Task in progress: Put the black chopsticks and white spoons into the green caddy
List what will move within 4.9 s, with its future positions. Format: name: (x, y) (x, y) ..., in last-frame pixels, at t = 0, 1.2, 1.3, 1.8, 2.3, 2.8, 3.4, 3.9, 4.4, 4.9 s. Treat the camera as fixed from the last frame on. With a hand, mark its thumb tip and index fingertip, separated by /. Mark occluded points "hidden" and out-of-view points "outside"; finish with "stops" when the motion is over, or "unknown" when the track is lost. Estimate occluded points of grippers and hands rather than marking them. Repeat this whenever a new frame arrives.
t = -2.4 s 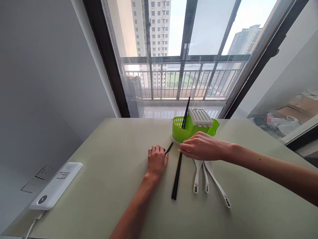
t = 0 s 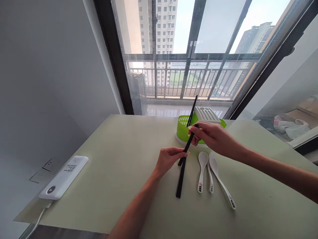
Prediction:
pair of black chopsticks: (188, 145) (187, 147) (187, 147) (207, 95) (191, 113) (191, 113) hidden hidden hidden hidden
pair of black chopsticks: (182, 173) (182, 173) (182, 173) (182, 173) (182, 173) (182, 173) (181, 172) (162, 153) (181, 143) (182, 146)
left hand: (187, 154)/(187, 151) (186, 161)/(183, 158) (185, 162)/(183, 158) (183, 156)/(183, 157) (183, 154)/(183, 157) (183, 154)/(183, 157) (185, 165)/(183, 158) (168, 151)/(167, 151) (180, 146)/(181, 145) (184, 148)/(184, 148)
right hand: (191, 130)/(193, 139) (192, 129)/(196, 138) (194, 128)/(197, 136) (225, 64)/(222, 78) (191, 96)/(192, 102) (193, 96)/(194, 92) (188, 149)/(195, 153) (193, 147)/(199, 152) (197, 163)/(201, 164) (180, 135)/(182, 144)

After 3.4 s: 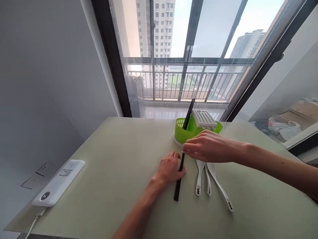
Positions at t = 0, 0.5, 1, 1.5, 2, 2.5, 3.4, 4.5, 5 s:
pair of black chopsticks: (180, 175) (160, 156) (180, 145) (180, 149) (182, 146) (183, 145) (196, 104) (188, 114) hidden
left hand: (183, 168)/(181, 161) (166, 154)/(166, 154) (179, 149)/(179, 147) (182, 151)/(182, 151) (183, 154)/(184, 152) (183, 155)/(184, 153) (183, 160)/(183, 162) stops
right hand: (186, 152)/(193, 156) (191, 150)/(197, 155) (195, 166)/(199, 167) (178, 138)/(180, 147) (183, 132)/(183, 140) (187, 127)/(188, 132) (203, 78)/(209, 86) (195, 125)/(197, 128) (213, 170)/(230, 177)

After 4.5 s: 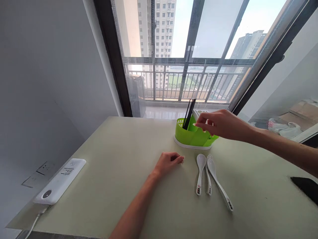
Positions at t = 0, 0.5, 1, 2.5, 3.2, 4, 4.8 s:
long white spoon: (219, 183) (219, 183) (221, 181) (199, 167) (179, 125) (189, 128) (189, 126)
left hand: (183, 157)/(183, 163) (183, 157)/(183, 163) (183, 157)/(183, 163) (182, 151)/(185, 161) (170, 120)/(172, 126) (203, 126)/(193, 125) (200, 153)/(196, 149)
right hand: (195, 125)/(197, 128) (213, 170)/(230, 176) (213, 177)/(226, 183) (207, 167)/(211, 179) (234, 172)/(230, 176) stops

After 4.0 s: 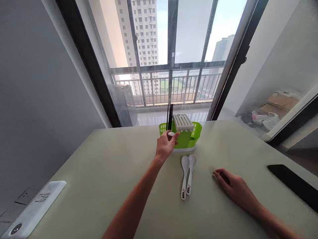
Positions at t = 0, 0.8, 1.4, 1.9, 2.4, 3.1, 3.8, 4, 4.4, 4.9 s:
white spoon: (185, 176) (185, 176) (185, 181) (180, 179) (148, 119) (163, 128) (165, 131) stops
white spoon: (191, 173) (191, 173) (191, 173) (191, 173) (191, 173) (191, 173) (191, 173) (191, 173) (191, 173) (199, 162)
left hand: (181, 132)/(174, 131) (183, 158)/(180, 154) (185, 162)/(184, 162) (188, 159)/(186, 162) (138, 113)/(136, 112) (160, 128)/(162, 126) (163, 132)/(165, 129) (162, 139)/(163, 132) (199, 172)/(192, 155) (197, 169)/(196, 163)

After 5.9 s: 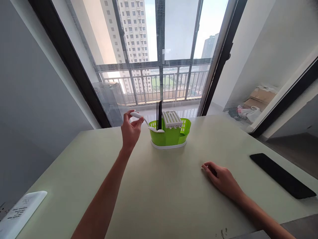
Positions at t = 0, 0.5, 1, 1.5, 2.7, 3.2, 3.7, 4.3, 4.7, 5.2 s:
white spoon: (143, 119) (147, 124) (183, 115) stops
green utensil caddy: (169, 132) (169, 132) (169, 132) (169, 134) (198, 125) stops
left hand: (143, 118)/(136, 111) (148, 124)/(146, 120) (140, 138)/(140, 135) (134, 153)/(135, 152) (136, 156)/(138, 155) (136, 156)/(138, 155) (137, 156)/(138, 155) (138, 157)/(140, 155) (139, 159)/(141, 158) (139, 159)/(142, 158)
right hand: (204, 167)/(203, 170) (204, 167)/(203, 169) (203, 167)/(202, 168) (178, 146)/(182, 134) (207, 130)/(211, 127) unknown

